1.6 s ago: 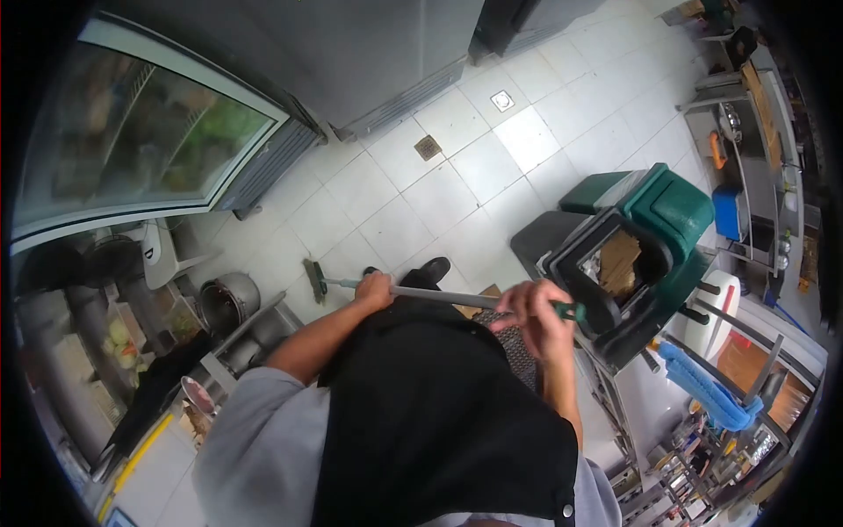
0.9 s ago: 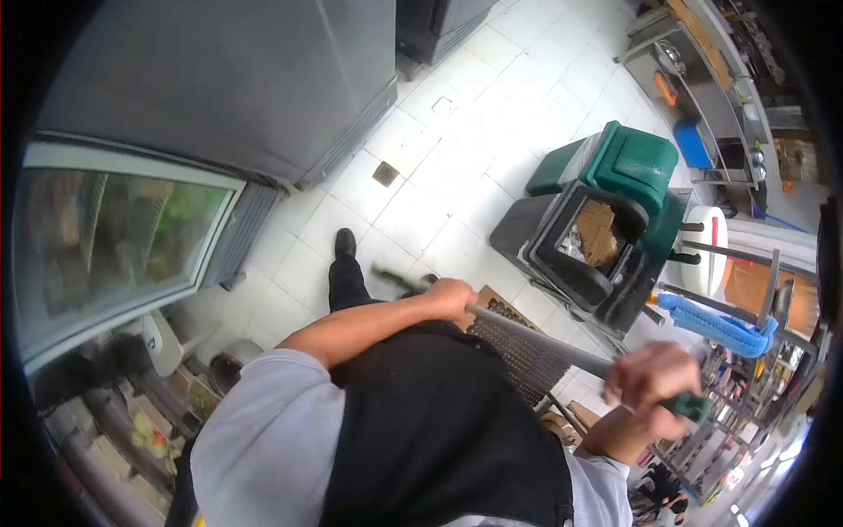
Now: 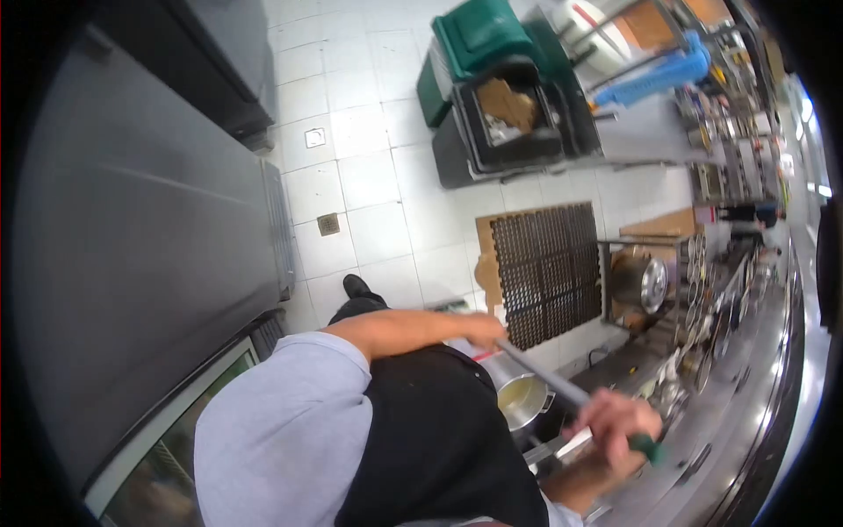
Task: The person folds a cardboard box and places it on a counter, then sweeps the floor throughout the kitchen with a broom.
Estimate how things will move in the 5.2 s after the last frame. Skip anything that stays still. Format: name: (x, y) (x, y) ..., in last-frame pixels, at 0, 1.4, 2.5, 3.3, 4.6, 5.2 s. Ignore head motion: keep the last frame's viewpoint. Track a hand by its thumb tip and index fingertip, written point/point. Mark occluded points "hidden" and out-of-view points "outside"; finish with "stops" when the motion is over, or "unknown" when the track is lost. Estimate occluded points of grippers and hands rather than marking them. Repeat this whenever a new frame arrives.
green broom with gray handle: (516, 354) (534, 259) (615, 256) (492, 103) (399, 140) (435, 27)
left hand: (489, 346)/(487, 339) (490, 261)/(485, 255) (565, 269)/(561, 266) (470, 145)/(469, 143) (383, 198)/(374, 200) (416, 76)/(407, 83)
right hand: (610, 451)/(601, 439) (647, 353)/(637, 365) (731, 294)/(711, 298) (632, 85)/(619, 119) (463, 36)/(473, 46) outside

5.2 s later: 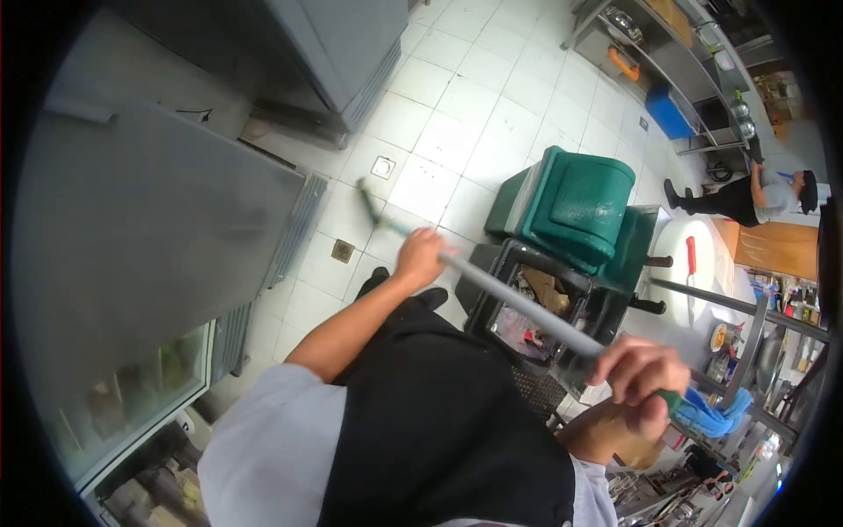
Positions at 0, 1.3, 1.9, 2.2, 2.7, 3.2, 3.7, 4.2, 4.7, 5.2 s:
green broom with gray handle: (461, 266) (386, 112) (468, 160) (552, 151) (561, 137) (462, 82) (553, 55) (558, 76) (530, 47) (579, 7)
left hand: (448, 250)/(435, 251) (409, 146)/(398, 149) (457, 194)/(453, 189) (531, 179)/(521, 176) (545, 169)/(537, 166) (436, 129)/(424, 130) (538, 102)/(526, 102) (520, 114)/(516, 108) (485, 77)/(476, 76) (562, 51)/(556, 49)
right hand: (644, 394)/(628, 385) (416, 30)/(425, 61) (551, 111)/(558, 143) (676, 166)/(672, 194) (628, 123)/(644, 146) (588, 36)/(587, 54) (658, 9)/(648, 29) (645, 41)/(642, 51) (627, 34)/(626, 42) outside

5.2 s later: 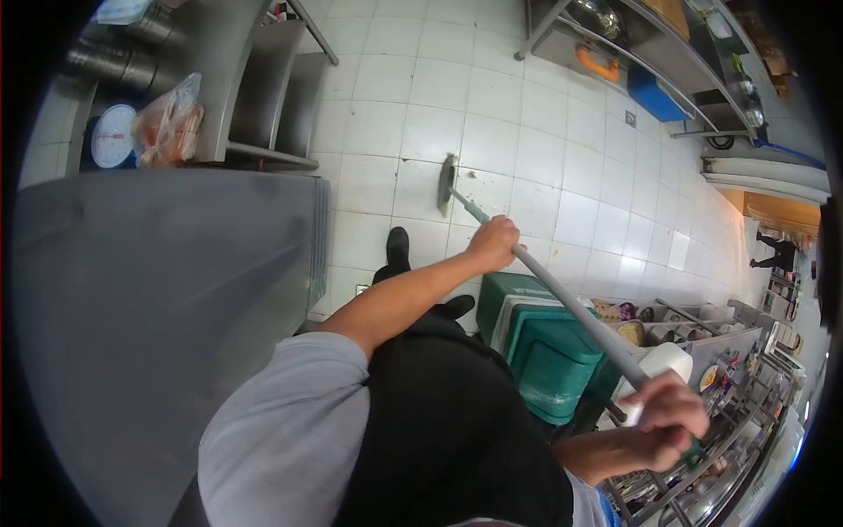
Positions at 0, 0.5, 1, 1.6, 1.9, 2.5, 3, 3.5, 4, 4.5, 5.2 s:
green broom with gray handle: (533, 265) (436, 178) (413, 106) (465, 25) (396, 16) outside outside outside outside outside outside
left hand: (516, 247)/(506, 245) (430, 180)/(423, 178) (397, 125)/(390, 118) (450, 67)/(440, 70) (400, 54)/(388, 58) (415, 27)/(406, 33) outside outside outside outside outside
right hand: (676, 441)/(649, 419) (532, 231)/(523, 244) (532, 105)/(527, 122) outside outside outside unknown

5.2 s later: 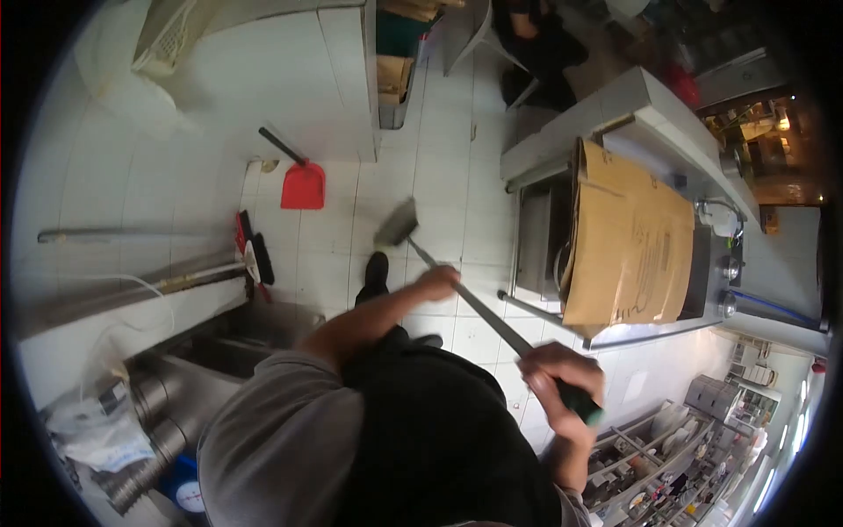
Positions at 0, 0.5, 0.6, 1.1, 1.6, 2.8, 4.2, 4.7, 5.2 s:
green broom with gray handle: (472, 299) (464, 163) (484, 189) (539, 212) (545, 401) (550, 412) (584, 445) (543, 464) (443, 493)
left hand: (452, 285)/(450, 284) (461, 174)/(457, 173) (473, 204)/(469, 203) (515, 210)/(520, 194) (514, 379)/(515, 375) (503, 401)/(499, 387) (551, 421)/(552, 414) (502, 428)/(503, 428) (405, 441)/(411, 441)
right hand: (532, 377)/(531, 370) (502, 189)/(500, 180) (531, 199)/(528, 191) (570, 270)/(571, 273) (572, 482)/(571, 479) (620, 521)/(595, 515) (614, 504)/(599, 508) (600, 513)/(583, 521) outside

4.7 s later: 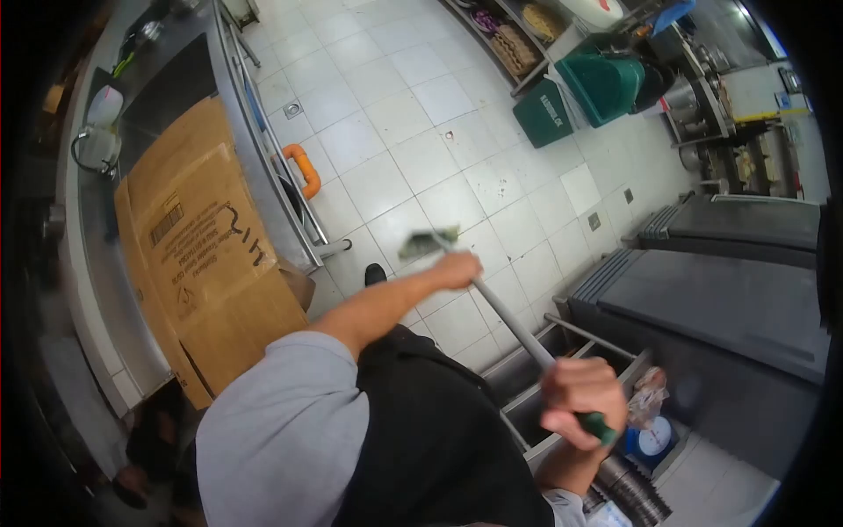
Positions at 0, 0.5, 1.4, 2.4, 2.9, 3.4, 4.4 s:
green broom with gray handle: (493, 299) (544, 424) (588, 344) (663, 320) (651, 219) (663, 202) (684, 141)
left hand: (471, 281)/(470, 278) (516, 398)/(516, 387) (547, 338)/(547, 331) (617, 320)/(618, 316) (602, 223)/(597, 218) (616, 208)/(613, 204) (646, 159)/(637, 156)
right hand: (538, 423)/(560, 413) outside (679, 461)/(660, 457) (741, 372)/(721, 379) (741, 261)/(726, 277) (738, 219)/(729, 233) (763, 151)/(755, 164)

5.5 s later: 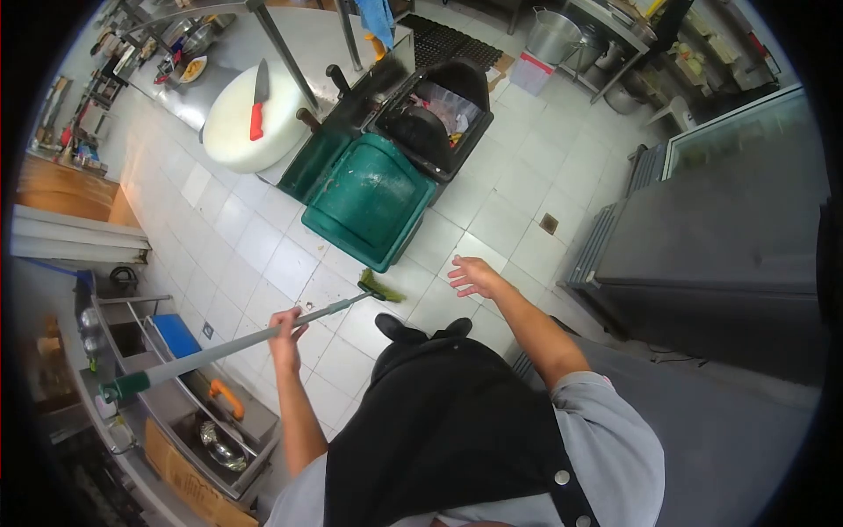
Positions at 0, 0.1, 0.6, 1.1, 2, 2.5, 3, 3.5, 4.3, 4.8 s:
green broom with gray handle: (261, 336) (242, 342) (290, 323) (306, 327) (299, 333) (230, 372) (180, 354) (149, 365) (132, 338) (136, 299)
green lidded trash bin: (371, 200) (371, 200) (370, 210) (364, 209) (371, 217) (376, 228) (376, 230) (359, 228) (347, 231) (380, 253)
left hand: (287, 312)/(293, 315) (258, 318)/(268, 318) (266, 326)/(279, 329) (280, 333)/(293, 336) (282, 333)/(293, 336) (243, 345)/(256, 350) (186, 329)/(204, 334) (144, 344)/(158, 342) (134, 319)/(144, 326) (148, 284)/(154, 292)
right hand: (455, 256)/(452, 263) (450, 249)/(447, 257) (432, 193)/(424, 209) (430, 188)/(415, 204) (440, 217)/(440, 217) (449, 265)/(454, 261) (414, 258)/(420, 249) (324, 239)/(331, 210) (304, 238)/(328, 211) (339, 252)/(371, 232)

